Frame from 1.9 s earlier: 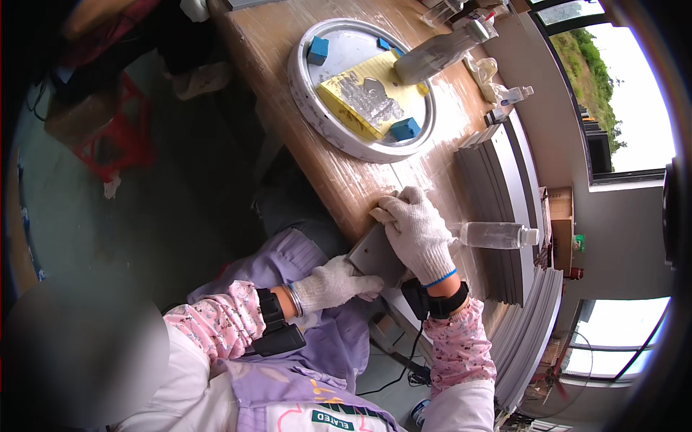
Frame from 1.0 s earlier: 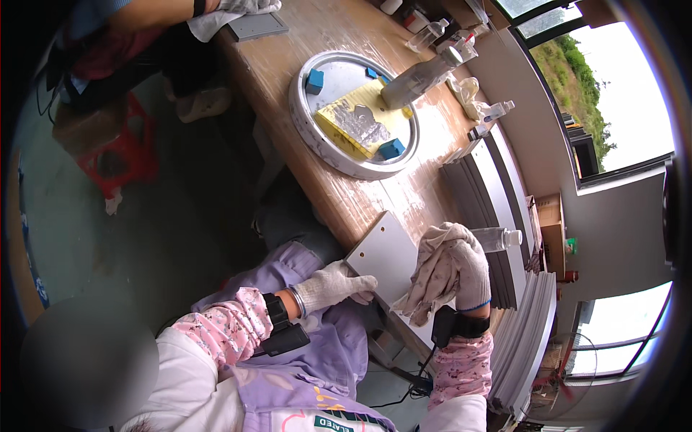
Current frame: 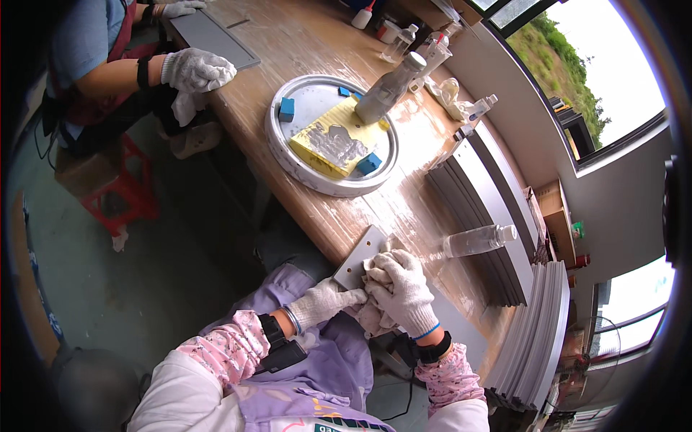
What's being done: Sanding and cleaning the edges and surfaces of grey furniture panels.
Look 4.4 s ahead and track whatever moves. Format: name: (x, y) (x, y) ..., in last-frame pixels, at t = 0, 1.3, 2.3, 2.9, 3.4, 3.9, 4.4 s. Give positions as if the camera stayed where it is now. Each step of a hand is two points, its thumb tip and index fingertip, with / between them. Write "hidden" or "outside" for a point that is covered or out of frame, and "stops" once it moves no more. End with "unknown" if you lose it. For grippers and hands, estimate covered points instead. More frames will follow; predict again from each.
grey furniture panel with groove: (422, 302) (404, 299) (395, 298) (407, 302) (405, 294) (429, 316) (467, 316)
stained off-white rag: (376, 297) (403, 269) (369, 258) (365, 258) (439, 328) (418, 397) (510, 282)
left hand: (365, 293)/(369, 280) (365, 293)/(367, 291) (366, 295)/(369, 288) (364, 294)/(368, 285) (328, 266)/(329, 260) (353, 294)/(392, 279) (412, 272)/(424, 255)
right hand: (373, 288)/(376, 264) (397, 262)/(391, 251) (364, 260)/(361, 249) (359, 245)/(360, 235) (465, 300)/(465, 292) (440, 382)/(431, 371) (494, 296)/(504, 286)

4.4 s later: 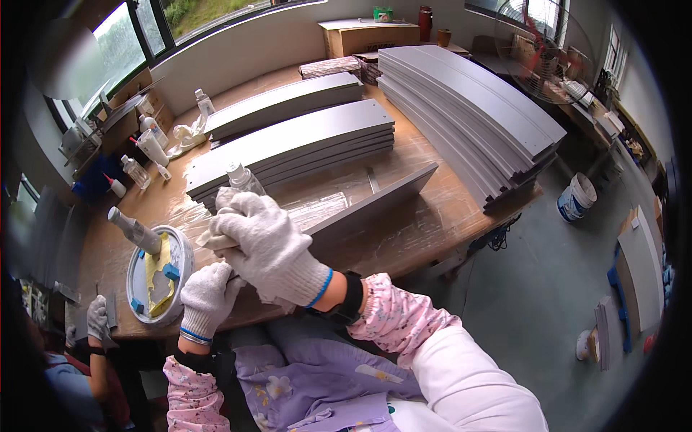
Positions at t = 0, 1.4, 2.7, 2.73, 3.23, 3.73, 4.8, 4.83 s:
grey furniture panel with groove: (341, 225) (318, 278) (309, 302) (310, 300) (319, 296) stops
stained off-white rag: (225, 225) (454, 208) (299, 299) (316, 291) (373, 272) (384, 272) stops
left hand: (240, 285)/(230, 269) (217, 328)/(225, 317) (208, 355)/(200, 343) (200, 356)/(199, 341) (191, 368)/(188, 344) (192, 365)/(183, 346) (186, 374)/(182, 343) (186, 374)/(181, 343)
right hand: (228, 252)/(225, 235) (459, 176)/(447, 182) (304, 318)/(284, 293) (317, 305)/(296, 277) (367, 282)/(357, 248) (380, 278)/(359, 251) (391, 278)/(367, 250) (388, 279)/(363, 251)

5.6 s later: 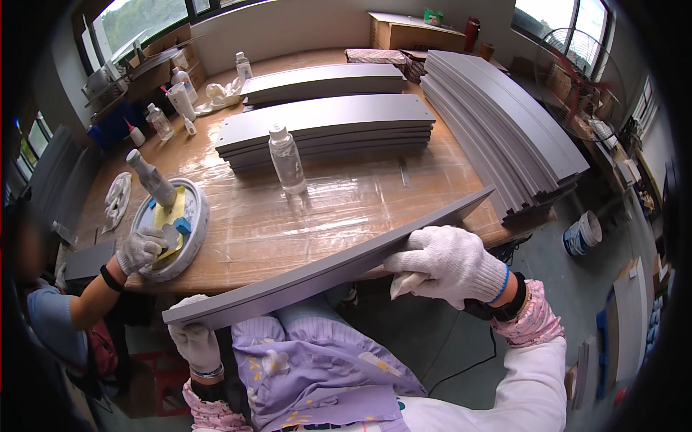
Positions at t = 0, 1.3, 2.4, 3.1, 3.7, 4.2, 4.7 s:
grey furniture panel with groove: (335, 271) (331, 272) (332, 267) (344, 254) (360, 244) (560, 100) (532, 96)
stained off-white rag: (407, 282) (393, 273) (268, 353) (344, 179) stops
left hand: (188, 335)/(187, 301) (191, 339)/(190, 307) (221, 315)/(247, 299) (245, 313)/(258, 304) (160, 206)/(189, 192) (250, 222)/(269, 206) (214, 229)/(229, 217)
right hand: (407, 286)/(392, 263) (394, 282)/(374, 252) (235, 324)/(226, 322) (374, 284)/(363, 293) (529, 286)/(518, 282) (607, 155)/(600, 150) (583, 134)/(580, 132)

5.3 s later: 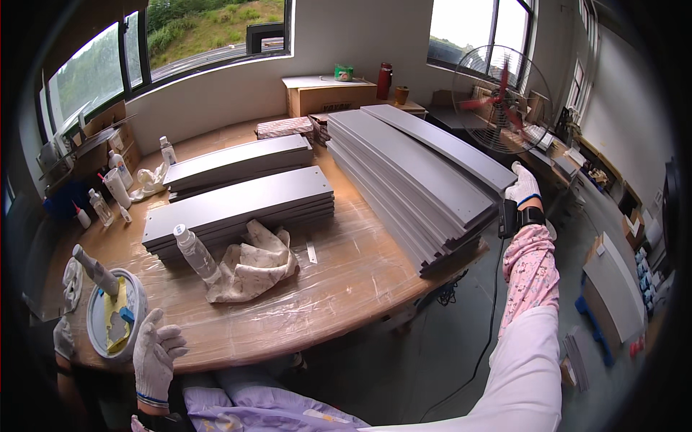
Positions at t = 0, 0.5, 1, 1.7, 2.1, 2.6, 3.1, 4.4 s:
grey furniture panel with groove: (446, 143) (446, 147) (443, 149) (422, 142) stops
stained off-white rag: (254, 266) (254, 266) (254, 266) (254, 266) (254, 266) (254, 266) (254, 266) (321, 300)
grey furniture panel with holes: (238, 200) (238, 200) (238, 200) (238, 200) (238, 200) (226, 209) (202, 183) (242, 341)
left hand: (145, 324)/(157, 312) (143, 325)/(154, 312) (138, 326)/(146, 315) (129, 316)/(141, 307) (134, 257)/(138, 250) (148, 238)/(148, 240) (100, 198)/(108, 196) (170, 383)/(186, 372)
right hand: (505, 173)/(508, 173) (517, 165)/(515, 180) (512, 183)/(507, 182) (530, 171)/(533, 165) (352, 187)/(350, 185) (322, 189)/(333, 192) (338, 185)/(335, 190) (324, 281)/(321, 262)

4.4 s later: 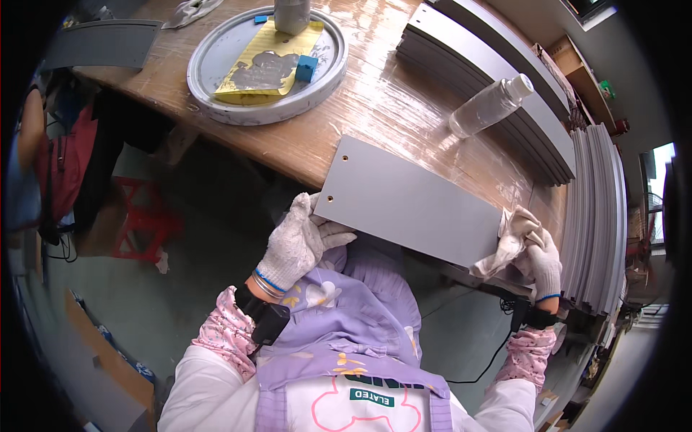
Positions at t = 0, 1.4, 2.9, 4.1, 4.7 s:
stained off-white rag: (508, 243) (494, 154) stops
grey furniture panel with holes: (416, 207) (420, 223) (407, 204) (401, 201) (401, 201)
small sandpaper strip: hidden (517, 188) (368, 208) stops
left hand: (294, 195)/(331, 195) (300, 202)/(322, 202) (320, 223)/(333, 218) (311, 211)/(340, 214) (309, 210)/(338, 212)
right hand: (526, 234)/(531, 216) (519, 188)/(526, 196) (389, 204)/(358, 189) stops

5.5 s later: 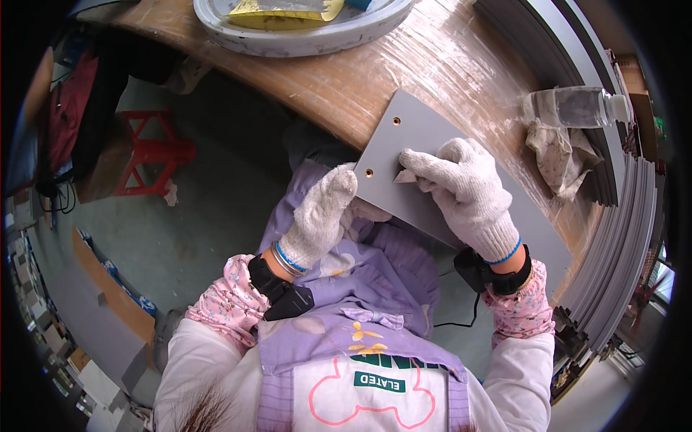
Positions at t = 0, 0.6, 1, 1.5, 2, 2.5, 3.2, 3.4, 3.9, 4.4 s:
small sandpaper strip: (405, 176) (448, 159) (424, 164) (359, 199) (499, 167) (375, 182) (365, 183) (362, 181) (371, 184) (389, 207)
left hand: (344, 177)/(367, 166) (306, 193)/(297, 177) (351, 194)/(358, 179) (346, 200)/(361, 177) (342, 206)/(356, 181) (334, 203)/(358, 184) (329, 200)/(361, 182) (328, 200)/(360, 182) (326, 198)/(359, 181) (319, 186)/(354, 175)
right hand: (441, 183)/(412, 164) (466, 172)/(463, 160) (443, 204)/(436, 167) (400, 231)/(380, 189) (490, 202)/(501, 165) (406, 208)/(383, 174) (405, 203)/(373, 180) (405, 197)/(374, 173) (410, 202)/(380, 183) (430, 220)/(401, 204)

